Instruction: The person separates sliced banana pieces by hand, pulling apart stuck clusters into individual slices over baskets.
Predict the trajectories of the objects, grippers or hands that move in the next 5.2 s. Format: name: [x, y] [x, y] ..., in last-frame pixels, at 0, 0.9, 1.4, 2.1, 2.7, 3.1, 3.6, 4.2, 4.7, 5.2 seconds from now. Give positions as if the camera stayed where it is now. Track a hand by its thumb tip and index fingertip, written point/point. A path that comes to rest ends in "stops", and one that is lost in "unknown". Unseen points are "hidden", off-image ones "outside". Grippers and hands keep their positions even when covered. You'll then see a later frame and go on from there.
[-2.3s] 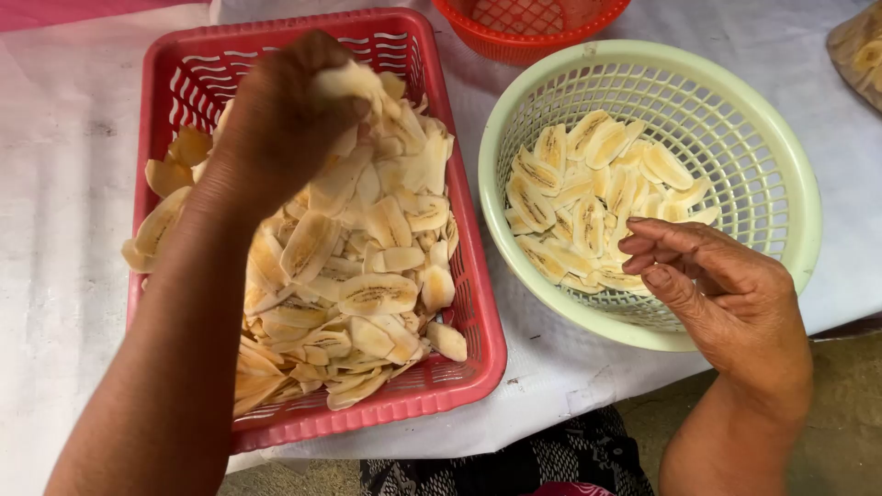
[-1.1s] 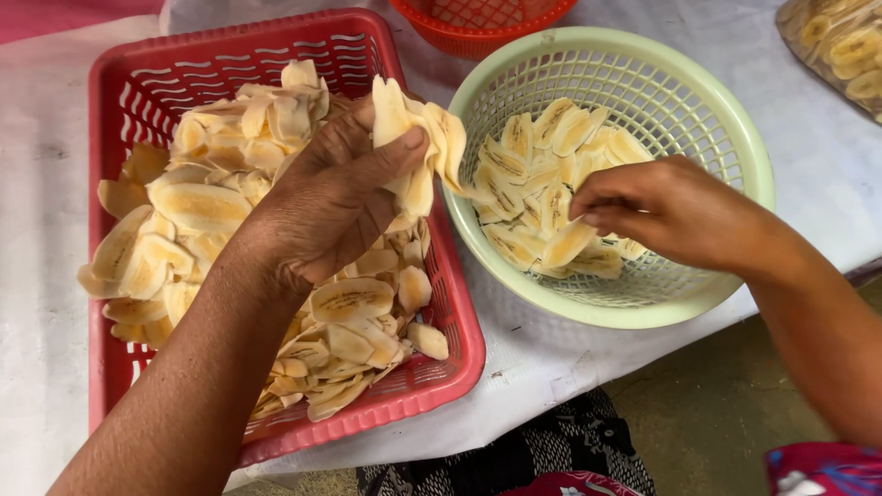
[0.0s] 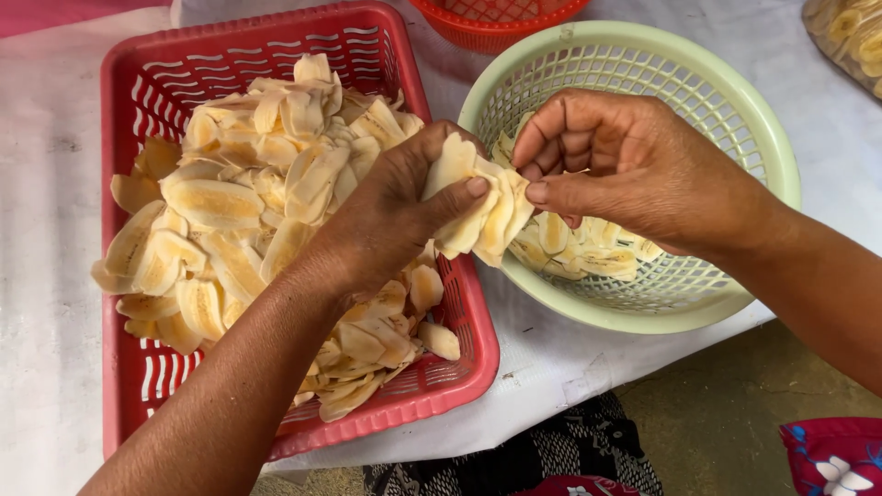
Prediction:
small bunch of banana slices: [482, 201] [448, 173] [456, 177] [483, 210] [422, 155] [434, 152] [484, 201] [492, 209] [410, 147] [457, 158]
thin banana slice: hidden hidden hidden hidden [598, 203] [618, 240] hidden hidden hidden hidden
left hand: [486, 180]/[491, 169] [454, 163]/[460, 136] [461, 168]/[463, 152] [498, 201]/[497, 186] [431, 144]/[443, 136] [443, 152]/[456, 131] [497, 197]/[496, 166] [516, 225]/[504, 178] [445, 190]/[438, 132] [477, 194]/[479, 150]
right hand: [536, 193]/[521, 169] [609, 168]/[583, 144] [575, 157]/[541, 143] [527, 187]/[512, 164] [614, 184]/[599, 184] [638, 228]/[629, 214] [533, 203]/[526, 175] [536, 199]/[524, 189] [636, 180]/[627, 173] [648, 255]/[644, 249]

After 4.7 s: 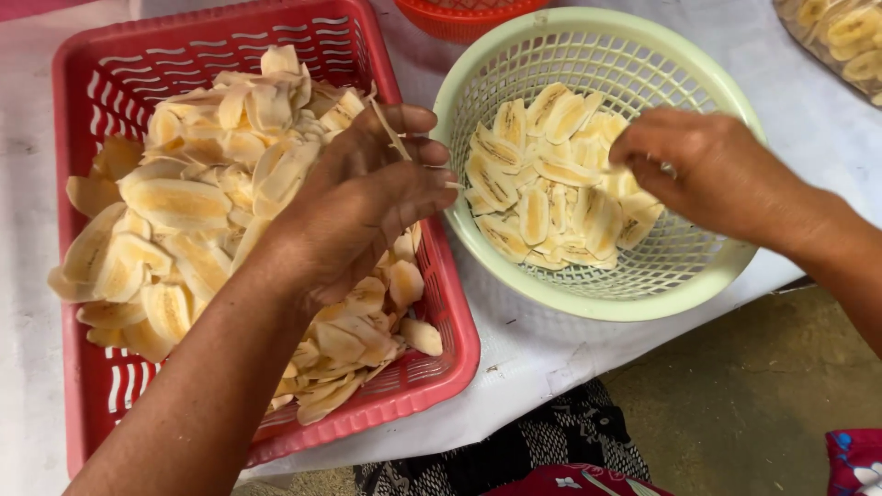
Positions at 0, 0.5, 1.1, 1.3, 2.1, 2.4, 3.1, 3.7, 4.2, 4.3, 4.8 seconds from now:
small bunch of banana slices: [395, 138] [444, 148] [486, 180] [483, 177] [427, 129] [455, 155] [481, 174] [512, 161] hidden hidden hidden
thin banana slice: hidden hidden hidden hidden [573, 167] [600, 228] [599, 262] [599, 262] [599, 262] [599, 262] hidden
left hand: [433, 181]/[424, 122] [465, 185]/[466, 140] [467, 182]/[468, 161] [459, 176]/[461, 155] [421, 144]/[427, 117] [452, 171]/[456, 146] [469, 180]/[467, 162] [452, 184]/[451, 167] [306, 188]/[347, 172] [317, 181]/[347, 161] [287, 188]/[305, 215]
right hand: [624, 169]/[615, 163] [637, 244]/[633, 238] [543, 181]/[535, 170] [547, 182]/[535, 166] [613, 161]/[604, 152] [611, 228]/[604, 222] [580, 248]/[563, 239] [557, 144]/[549, 132] [515, 195]/[496, 199] [518, 198]/[488, 203] [487, 227]/[454, 202]

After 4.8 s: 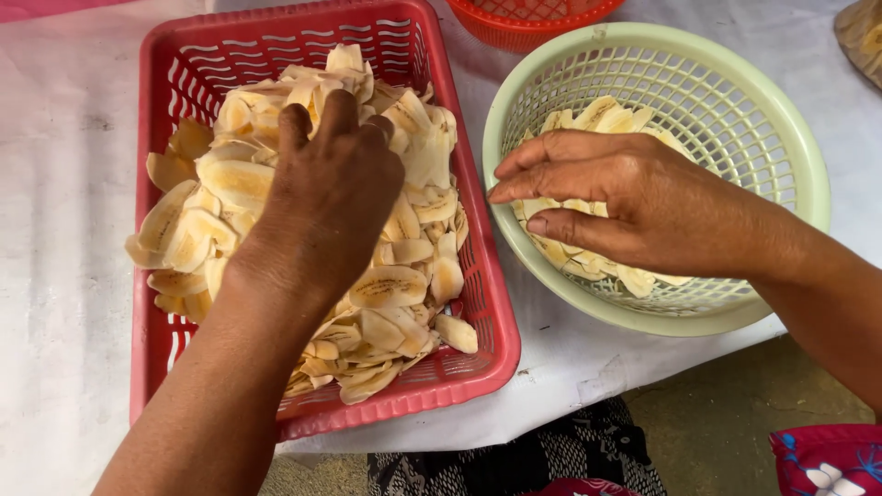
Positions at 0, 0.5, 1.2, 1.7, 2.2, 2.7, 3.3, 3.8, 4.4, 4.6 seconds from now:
large bunch of banana slices: [328, 85] [330, 99] [325, 103] [357, 92] [385, 70] [485, 86] [480, 121] [483, 124] [496, 131] [502, 130]
thin banana slice: hidden hidden hidden hidden hidden [544, 99] [612, 102] [677, 188] [675, 190] hidden
left hand: [338, 182]/[353, 208] [292, 117]/[317, 107] [298, 131]/[311, 125] [366, 114]/[336, 67] [373, 82]/[402, 57] [497, 122]/[485, 61] [488, 132]/[470, 90] [489, 139]/[476, 88] [509, 155]/[492, 98] [524, 165]/[500, 98]
right hand: [533, 231]/[502, 204] [429, 130]/[405, 101] [436, 151]/[415, 110] [449, 143]/[423, 101] [489, 104]/[460, 67] [580, 116]/[578, 83] [652, 96]/[649, 78] [692, 176]/[676, 169] [646, 157]/[636, 146] [586, 181]/[576, 154]

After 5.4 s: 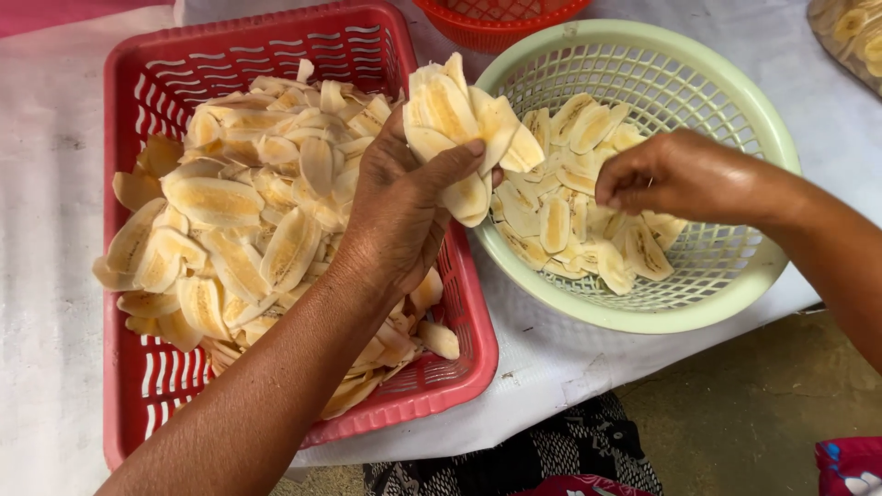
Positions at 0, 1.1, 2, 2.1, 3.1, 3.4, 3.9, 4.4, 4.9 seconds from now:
large bunch of banana slices: [464, 134] [465, 145] [485, 155] [482, 155] [497, 151] [505, 173] [452, 150] [459, 143] [455, 132]
thin banana slice: hidden hidden [518, 163] [517, 169] [553, 165] [549, 181] [566, 128] [572, 112] hidden
left hand: [475, 146]/[460, 92] [478, 172]/[474, 114] [481, 171]/[492, 122] [482, 172]/[491, 122] [483, 176]/[488, 115] [503, 152]/[506, 127] [435, 134]/[443, 115] [450, 144]/[447, 109] [462, 142]/[442, 86]
right hand: [608, 201]/[601, 198] [621, 105]/[606, 96] [554, 159]/[553, 141] [545, 175]/[552, 163] [583, 164]/[586, 143] [574, 177]/[574, 157] [594, 133]/[587, 116] [595, 149]/[577, 116] [528, 194]/[510, 167]

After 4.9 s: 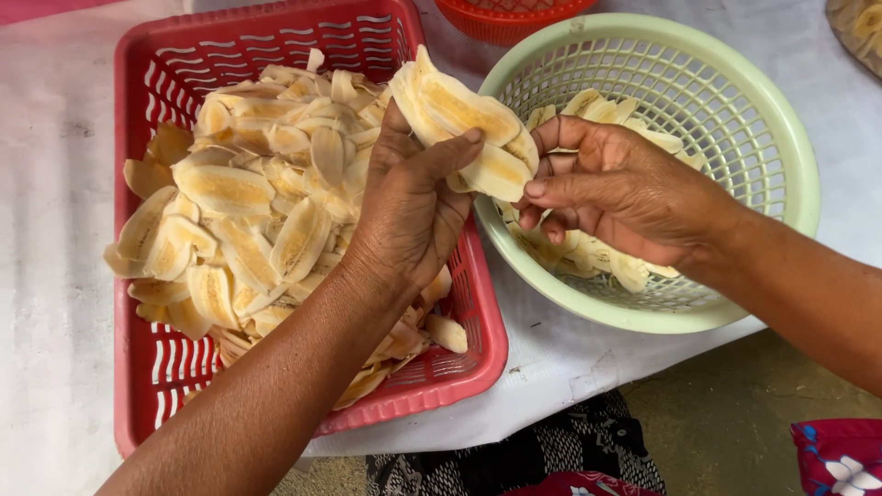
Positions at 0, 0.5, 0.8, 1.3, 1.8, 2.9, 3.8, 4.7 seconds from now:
large bunch of banana slices: [463, 127] [449, 129] [454, 135] [482, 140] [495, 147] [500, 149] [487, 149] [470, 123]
thin banana slice: [496, 172] [547, 159] [614, 186] [620, 195] [620, 195] hidden hidden hidden
left hand: [470, 136]/[451, 80] [470, 127]/[444, 98] [468, 142]/[447, 103] [492, 152]/[480, 103] [510, 155]/[505, 119] [500, 196]/[499, 113] [492, 198]/[490, 118] [471, 173]/[471, 76]
right hand: [535, 190]/[517, 162] [579, 159]/[579, 124] [637, 160]/[617, 161] [627, 171]/[598, 154] [606, 150]/[600, 138] [581, 188]/[568, 149] [614, 105]/[601, 96] [573, 171]/[553, 118]

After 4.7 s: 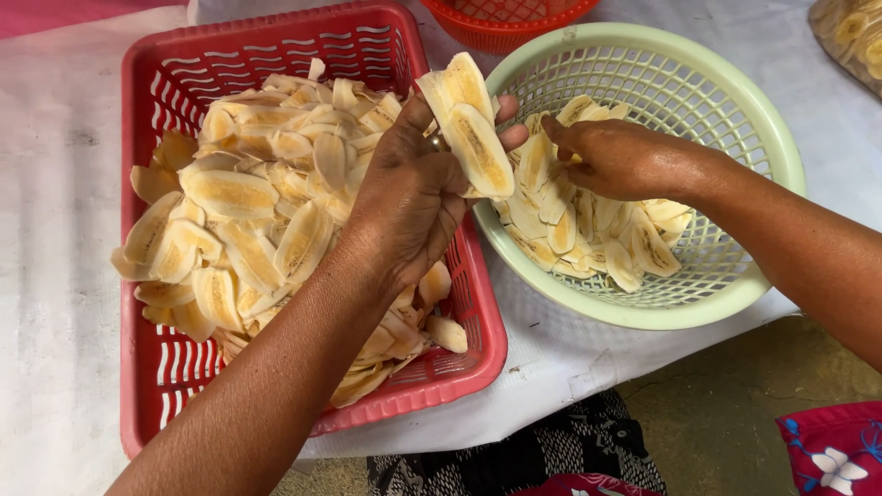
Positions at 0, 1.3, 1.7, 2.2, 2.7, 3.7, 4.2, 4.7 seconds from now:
large bunch of banana slices: [466, 127] [477, 139] [470, 138] [491, 145] [515, 187] [527, 192] [500, 178] [489, 178]
thin banana slice: hidden hidden [552, 108] [558, 134] hidden hidden hidden hidden
left hand: [467, 175]/[467, 81] [496, 167]/[484, 117] [481, 158]/[484, 118] [498, 151]/[509, 122] [534, 194]/[542, 168] [518, 160]/[541, 174] [486, 147]/[502, 165] [478, 142]/[494, 157]
right hand: [569, 174]/[549, 121] [538, 187]/[528, 171] [594, 88]/[582, 81] [584, 130]/[562, 105] [546, 163]/[525, 133] [585, 168]/[577, 122] [612, 164]/[613, 131] [602, 182]/[598, 168]

